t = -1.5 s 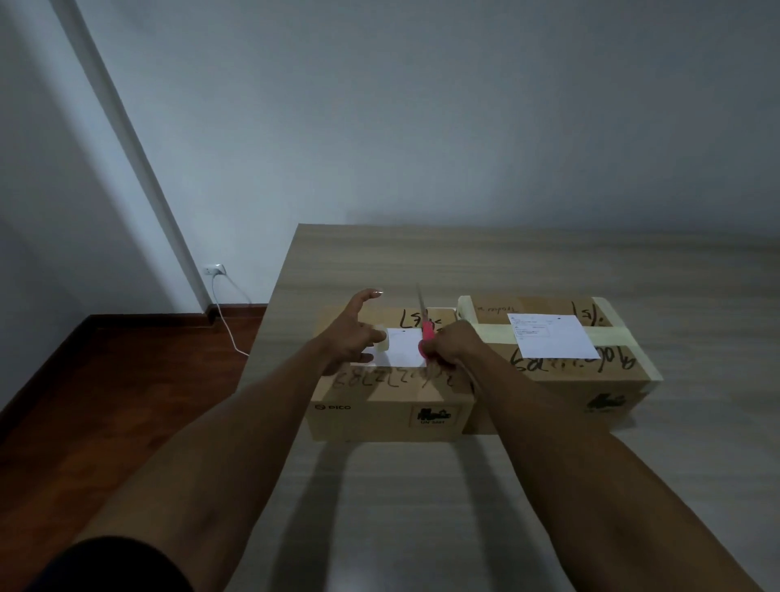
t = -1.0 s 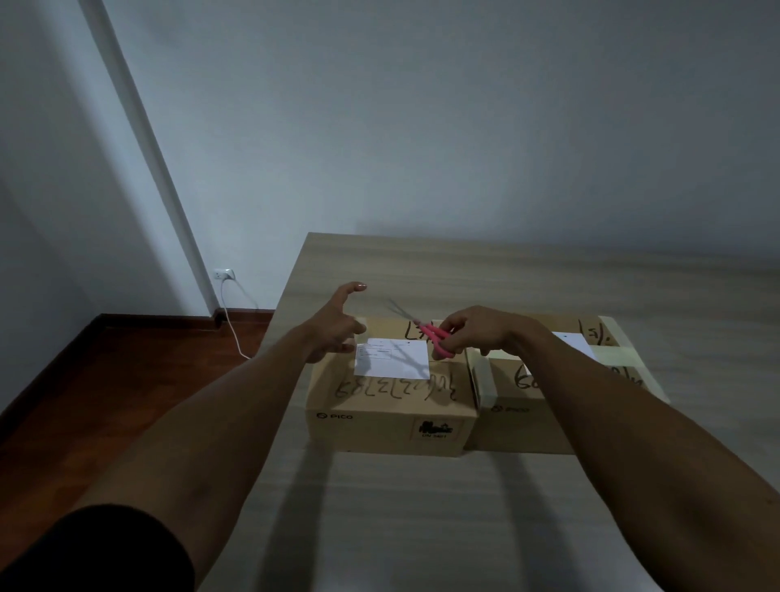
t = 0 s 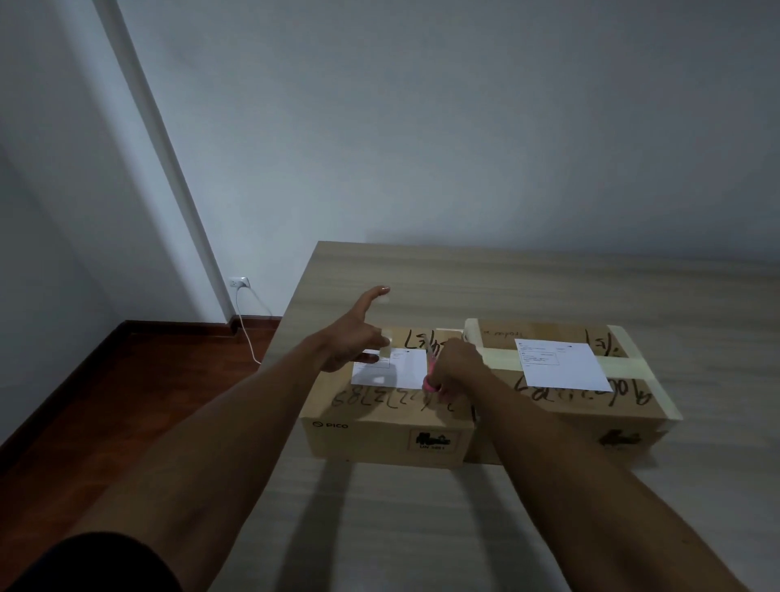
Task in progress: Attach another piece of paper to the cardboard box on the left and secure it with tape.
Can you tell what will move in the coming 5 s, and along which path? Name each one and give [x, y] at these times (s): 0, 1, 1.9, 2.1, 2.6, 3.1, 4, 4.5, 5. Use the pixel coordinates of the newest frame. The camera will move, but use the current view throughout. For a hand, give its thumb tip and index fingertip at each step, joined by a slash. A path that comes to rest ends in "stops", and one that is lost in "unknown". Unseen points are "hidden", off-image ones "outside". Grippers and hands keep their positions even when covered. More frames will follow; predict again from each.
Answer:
pink-handled scissors: [431, 370] [432, 387] stops
small roll of clear tape: [384, 349] [397, 354] [345, 346] hidden hidden hidden hidden hidden hidden
left hand: [387, 344]/[393, 292] [400, 350]/[400, 293] [361, 308]/[356, 320] [377, 332]/[353, 317] [367, 328]/[345, 311] [353, 341]/[328, 329] [352, 345]/[328, 332] [348, 343]/[317, 330] [354, 343]/[312, 321]
right hand: [428, 387]/[438, 379] [393, 308]/[390, 308] [386, 332]/[387, 331] [385, 334]/[386, 333] [377, 334]/[393, 343] [373, 340]/[383, 331] [367, 351]/[377, 340] [360, 347]/[385, 337] [369, 348]/[390, 336]

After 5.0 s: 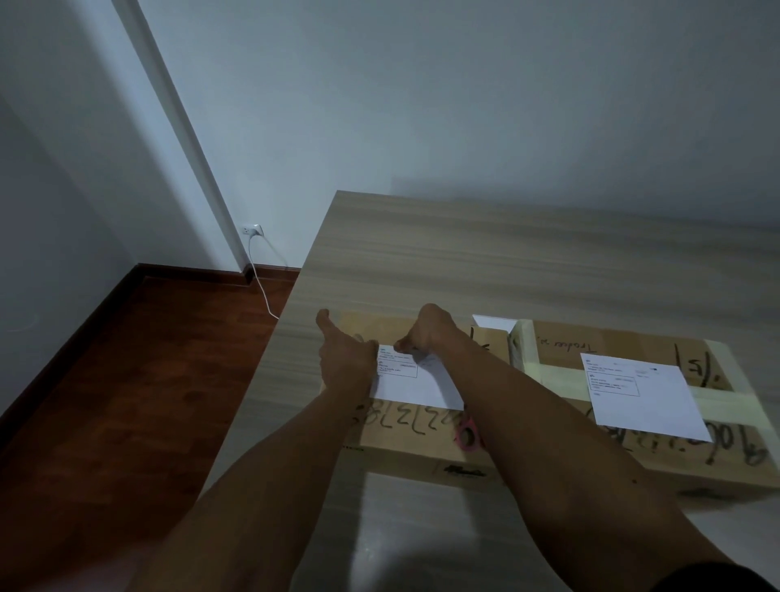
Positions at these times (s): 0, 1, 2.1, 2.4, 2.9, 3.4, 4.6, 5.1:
small roll of clear tape: hidden [426, 351] [414, 351] [413, 353] [407, 350] [406, 349] [416, 349] [417, 354]
left hand: [374, 341]/[324, 311] [449, 352]/[404, 292] [426, 379]/[413, 336] [424, 383]/[408, 334] [417, 376]/[404, 332] [417, 374]/[403, 331] [426, 379]/[407, 331] [425, 385]/[413, 338]
right hand: [392, 348]/[420, 337] [451, 348]/[430, 334] [418, 372]/[420, 327] [417, 374]/[417, 329] [409, 370]/[415, 319] [409, 367]/[414, 312] [417, 368]/[425, 308] [435, 341]/[429, 320]

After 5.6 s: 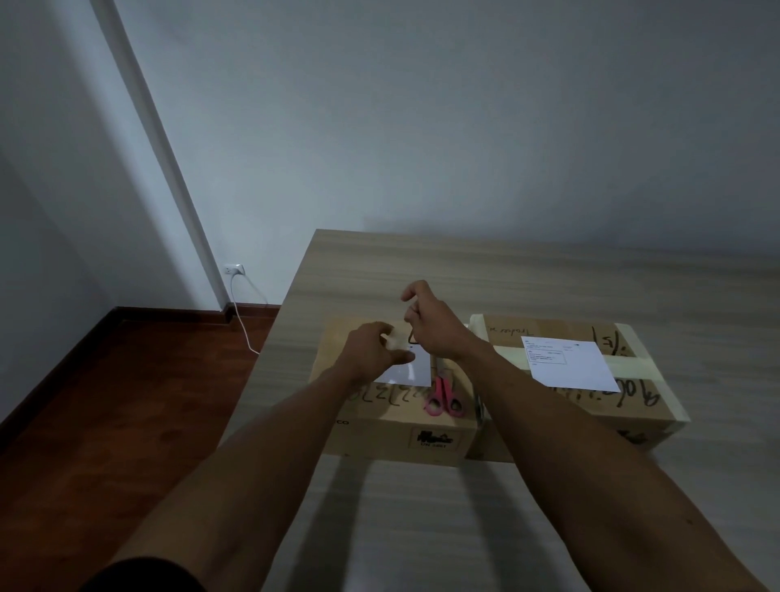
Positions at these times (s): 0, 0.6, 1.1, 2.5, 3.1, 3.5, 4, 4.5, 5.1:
pink-handled scissors: [442, 387] [442, 387] [442, 387] [442, 387] [441, 384] [452, 324] [458, 322] [455, 336] [460, 346]
small roll of clear tape: [395, 343] [396, 349] [397, 344] [405, 354] [397, 365] [391, 356] [385, 344] [394, 343] [401, 354]
left hand: [414, 355]/[391, 331] [420, 336]/[395, 345] [410, 330]/[406, 324] [416, 336]/[407, 307] [404, 352]/[402, 318] [399, 346]/[397, 309] [392, 334]/[394, 299] [400, 336]/[409, 300] [409, 348]/[422, 307]
right hand: [417, 318]/[403, 305] [413, 301]/[406, 293] [408, 294]/[402, 278] [443, 352]/[448, 356] [429, 403]/[443, 393] [437, 341]/[441, 344] [461, 348]/[475, 350] [475, 358]/[474, 361] [475, 366]/[485, 368]

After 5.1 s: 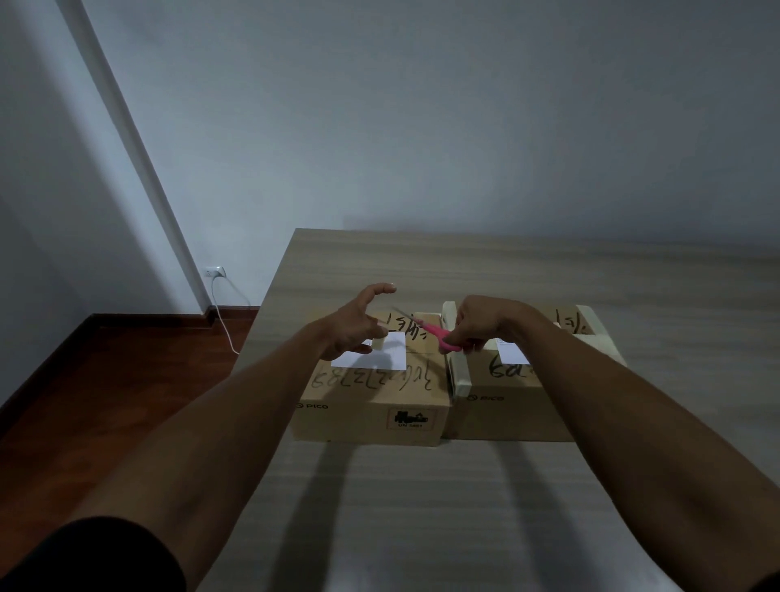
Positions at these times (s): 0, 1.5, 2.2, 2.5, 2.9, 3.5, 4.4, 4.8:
pink-handled scissors: [431, 330] [431, 384] stops
small roll of clear tape: [377, 338] [348, 344] hidden hidden hidden hidden [310, 378] [310, 378]
left hand: [384, 333]/[395, 294] [347, 337]/[360, 294] [373, 321]/[387, 273] [364, 327]/[365, 281] [390, 294]/[384, 300] [392, 314]/[390, 319] [390, 328]/[389, 330] [390, 328]/[388, 330]
right hand: [445, 346]/[455, 348] [393, 324]/[386, 315] [384, 294]/[382, 300] [391, 296]/[392, 303] [401, 302]/[412, 310] [408, 318]/[423, 319] [406, 332]/[420, 321] [404, 333]/[415, 328]

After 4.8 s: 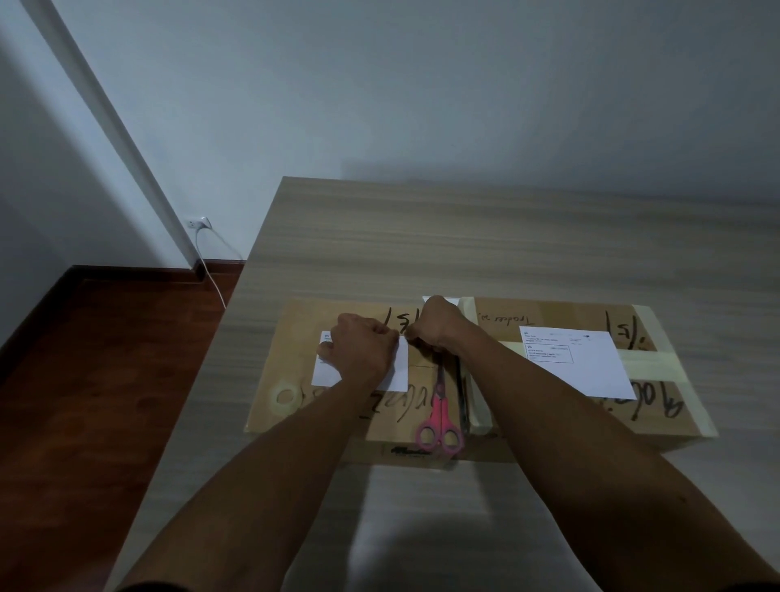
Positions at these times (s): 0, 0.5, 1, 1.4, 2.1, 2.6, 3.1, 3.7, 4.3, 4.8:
small roll of clear tape: [285, 397] [285, 397] hidden hidden [289, 396] [325, 361] [344, 344] [332, 356] [355, 354] [359, 363]
left hand: [389, 330]/[387, 332] [390, 332]/[370, 327] [394, 325]/[370, 322] [349, 342]/[340, 335] [293, 420]/[288, 400] [309, 385]/[311, 375] [333, 364]/[340, 347] [339, 339]/[315, 376] [363, 342]/[352, 370] [368, 357]/[361, 318]
right hand: [407, 337]/[421, 333] [406, 341]/[424, 323] [424, 329]/[428, 319] [420, 352]/[423, 351] [385, 401]/[394, 406] [350, 371]/[347, 339] [370, 336]/[368, 337] [376, 311]/[372, 322] [386, 302]/[385, 315] [382, 301]/[383, 312]

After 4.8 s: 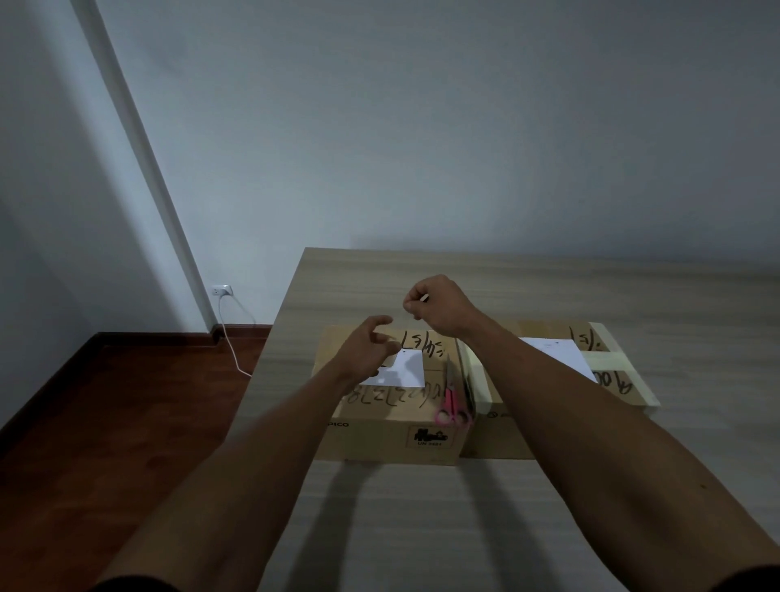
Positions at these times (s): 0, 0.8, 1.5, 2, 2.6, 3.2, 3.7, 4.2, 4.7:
pink-handled scissors: [450, 400] [450, 400] [448, 407] [425, 386] [410, 333] [425, 349] [429, 352] [429, 350] [444, 398]
small roll of clear tape: [389, 358] [404, 362] [407, 379] [391, 380] [363, 358] [366, 352] [387, 355] hidden hidden
left hand: [399, 342]/[392, 320] [413, 352]/[411, 316] [411, 378]/[412, 337] [395, 388]/[399, 343] [367, 359]/[371, 318] [368, 352]/[379, 311] [386, 363]/[404, 325] [358, 375]/[368, 326] [341, 390]/[345, 333]
right hand: [408, 303]/[409, 311] [409, 307]/[405, 306] [450, 401]/[456, 404] [417, 396]/[420, 399] [410, 352]/[414, 358] [435, 370]/[444, 372] [441, 367]/[447, 373] [423, 371]/[441, 369] [442, 405]/[444, 406]

